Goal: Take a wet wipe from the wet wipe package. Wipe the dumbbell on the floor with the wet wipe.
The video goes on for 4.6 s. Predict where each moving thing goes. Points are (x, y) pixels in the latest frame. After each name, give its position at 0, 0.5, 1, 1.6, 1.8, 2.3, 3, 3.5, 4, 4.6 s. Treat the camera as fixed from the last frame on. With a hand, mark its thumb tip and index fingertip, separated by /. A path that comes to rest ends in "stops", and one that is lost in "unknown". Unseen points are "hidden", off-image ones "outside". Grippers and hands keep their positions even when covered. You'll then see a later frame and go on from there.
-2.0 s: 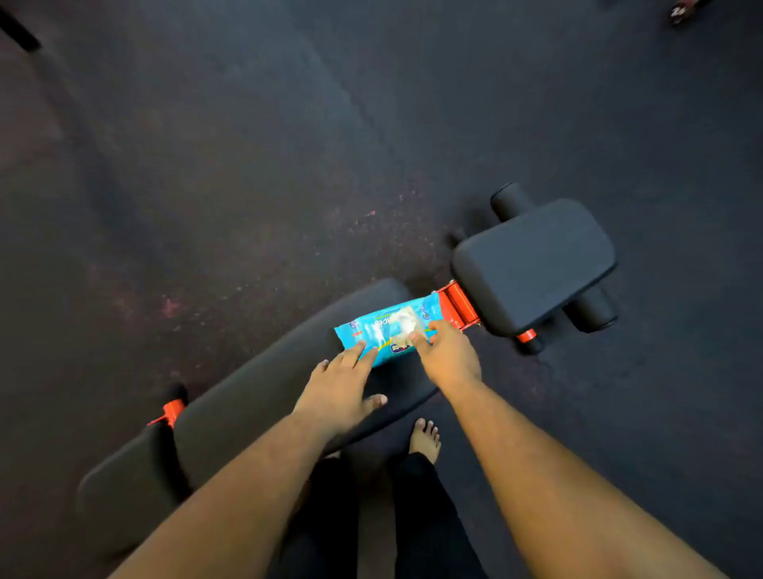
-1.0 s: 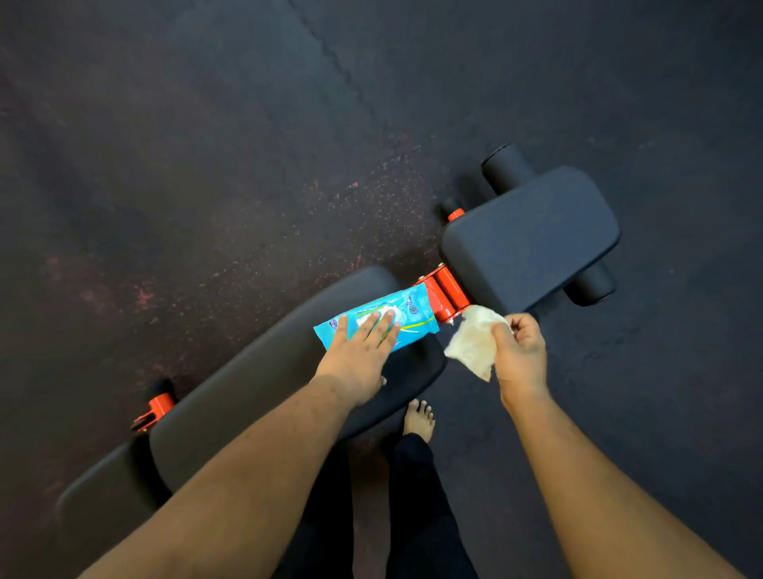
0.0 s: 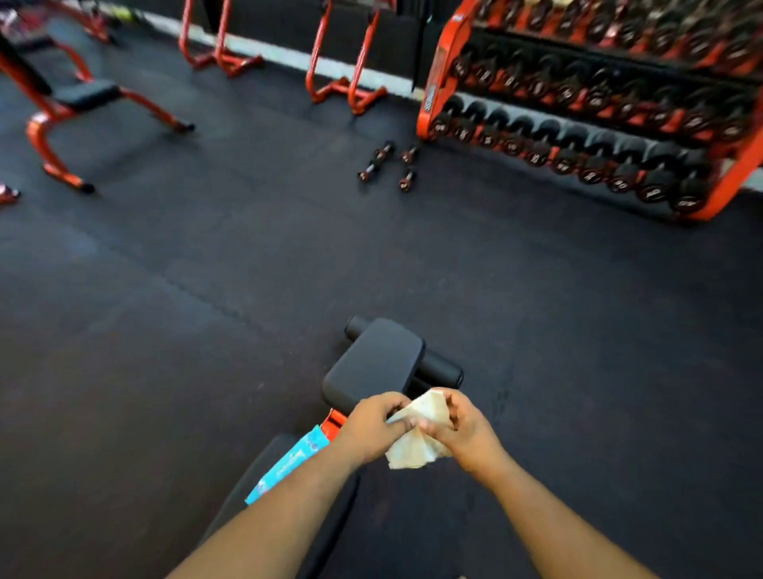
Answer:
white wet wipe: (418, 431) (591, 353) (593, 249) (589, 149) (575, 128) (514, 99) (469, 63) (437, 81) (414, 141) (402, 184)
left hand: (413, 423)/(411, 424) (576, 348)/(579, 345) (589, 249)/(587, 242) (592, 150)/(585, 155) (570, 127)/(569, 131) (501, 103)/(505, 105) (466, 59)/(464, 66) (428, 84)/(431, 86) (413, 147)/(410, 151) (407, 187)/(393, 187)
right hand: (420, 425)/(427, 403) (602, 345)/(603, 325) (602, 247)/(595, 240) (603, 153)/(601, 139) (588, 128)/(584, 117) (518, 98)/(515, 96) (471, 62)/(470, 61) (438, 77)/(436, 78) (417, 141)/(411, 139) (408, 187)/(399, 185)

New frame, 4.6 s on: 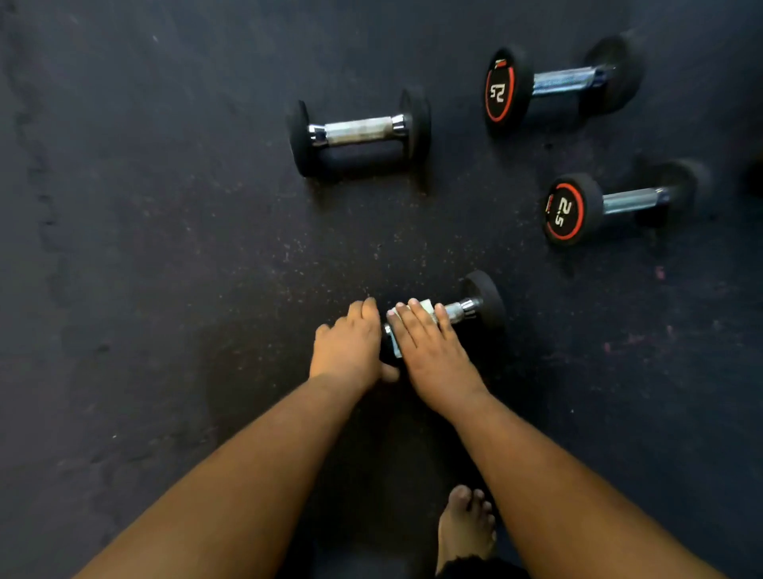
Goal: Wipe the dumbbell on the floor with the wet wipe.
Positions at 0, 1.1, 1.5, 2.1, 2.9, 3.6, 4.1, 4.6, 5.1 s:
white wet wipe: (412, 320) hidden hidden (427, 306) hidden hidden (446, 350) (442, 307) (435, 308)
right hand: (411, 358)/(398, 312) (395, 322)/(383, 294) (396, 320)/(392, 315) (426, 342)/(414, 307) (442, 318)/(435, 302) (409, 322)/(400, 313) (453, 356)/(458, 337) (451, 296)/(446, 290) (438, 284)/(436, 294)

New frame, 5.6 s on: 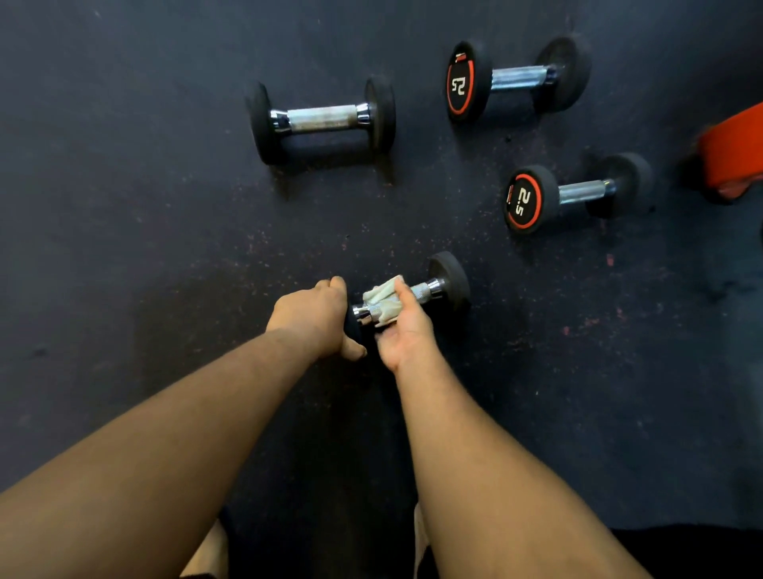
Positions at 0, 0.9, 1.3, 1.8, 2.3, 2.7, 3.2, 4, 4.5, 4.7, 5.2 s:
white wet wipe: (383, 302) (368, 319) (388, 304) (362, 363) (473, 359) (495, 354) (483, 261) (290, 106) (306, 100) (312, 102) (326, 107)
small black 2.5 dumbbell: (397, 301) (396, 299) (396, 298) (399, 291) (505, 275) (509, 294) (564, 214) (414, 70) stops
left hand: (363, 353)/(335, 293) (357, 351)/(338, 293) (361, 349)/(339, 287) (368, 332)/(350, 289) (447, 277)/(444, 265) (465, 268)/(457, 260) (436, 194)/(394, 187) (272, 159)/(251, 74) (271, 147)/(252, 77) stops
right hand: (390, 278)/(376, 288) (367, 318)/(350, 292) (394, 329)/(376, 289) (341, 361)/(361, 339) (492, 323)/(488, 315) (517, 309)/(497, 315) (486, 249)/(496, 230) (292, 124)/(284, 72) (287, 142)/(290, 95) (287, 117)/(282, 107) (298, 114)/(298, 97)

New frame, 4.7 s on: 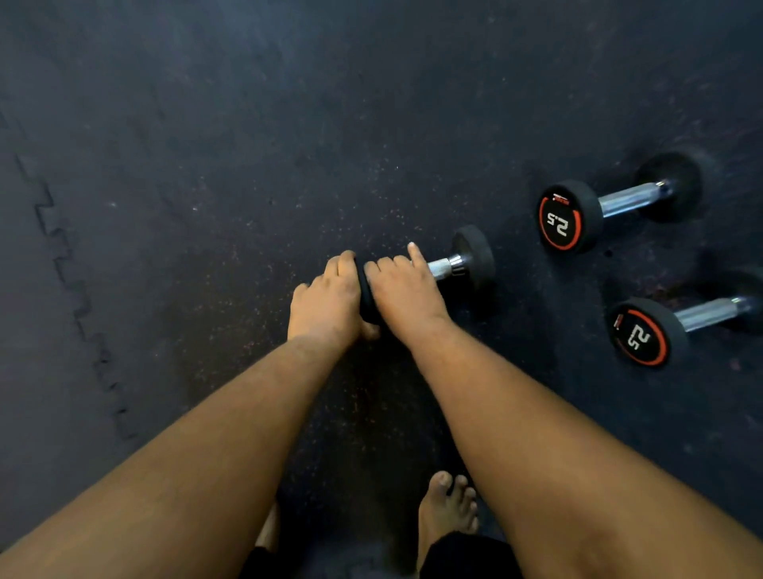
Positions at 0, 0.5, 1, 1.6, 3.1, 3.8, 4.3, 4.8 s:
white wet wipe: (406, 273) (417, 268) (397, 284) (430, 285) (430, 270) (430, 266) (432, 267) (394, 281)
right hand: (382, 288)/(374, 275) (392, 282)/(387, 259) (414, 290)/(402, 266) (439, 306)/(430, 264) (427, 251)/(422, 261) (440, 239)/(432, 248) (431, 249)/(429, 256) (394, 255)/(385, 269)

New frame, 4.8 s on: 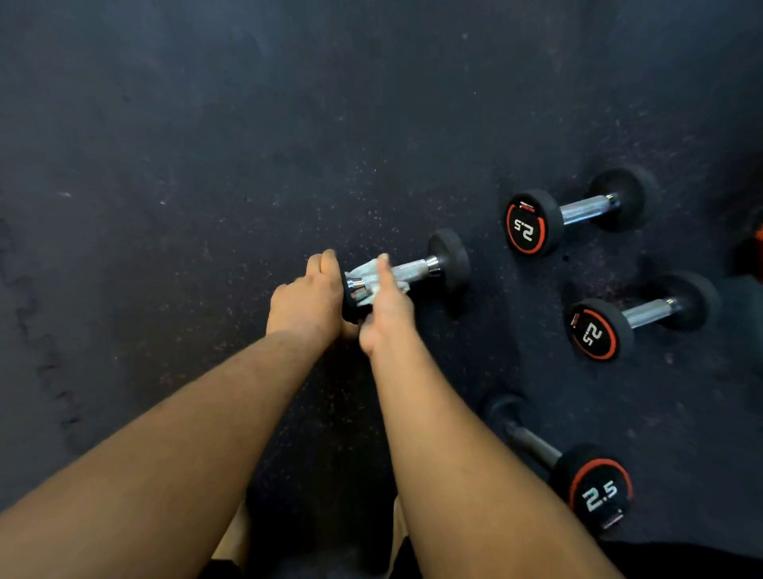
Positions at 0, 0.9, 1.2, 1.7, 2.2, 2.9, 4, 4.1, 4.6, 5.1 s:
white wet wipe: (374, 282) (370, 292) (351, 333) (461, 361) (501, 450) (600, 455) (602, 218) (593, 213) (590, 133) hidden
small black 2.5 dumbbell: (395, 276) (394, 271) (395, 273) (475, 294) (574, 417) outside stops
small black 2.5 dumbbell: (583, 210) (583, 210) (583, 210) (583, 210) (583, 210) (583, 210) (583, 210) (585, 207) (585, 171) (573, 182)
left hand: (356, 324)/(326, 253) (350, 321)/(329, 260) (325, 313)/(342, 254) (458, 301)/(443, 271) (536, 387)/(529, 355) (609, 360)/(555, 312) (538, 208)/(549, 212) (543, 197)/(554, 207) (540, 128)/(579, 116) (528, 170)/(549, 112)
right hand: (375, 256)/(366, 269) (382, 329)/(359, 286) (344, 334)/(355, 299) (486, 327)/(480, 320) (539, 425)/(515, 427) (618, 419)/(613, 439) (613, 213)/(616, 217) (598, 212)/(603, 214) (584, 153)/(607, 129) (545, 164)/(551, 146)

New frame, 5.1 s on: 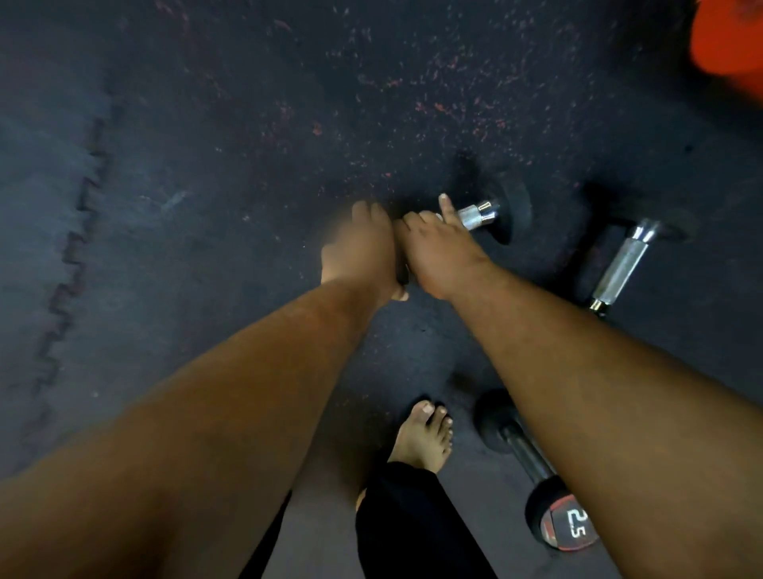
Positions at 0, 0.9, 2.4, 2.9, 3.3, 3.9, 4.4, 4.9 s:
white wet wipe: hidden hidden (454, 227) (449, 232) (432, 264) (461, 204) (443, 233) (425, 273)
left hand: (404, 299)/(370, 214) (398, 294)/(367, 214) (398, 290)/(364, 204) (400, 287)/(369, 206) (391, 281)/(369, 203) (400, 290)/(367, 202) (399, 291)/(366, 203) (380, 274)/(377, 191)
right hand: (412, 261)/(402, 229) (422, 248)/(415, 238) (459, 210)/(457, 209) (448, 213)/(450, 214) (417, 241)/(415, 254) (475, 220)/(459, 181) (458, 230)/(444, 220) (428, 263)/(425, 240)

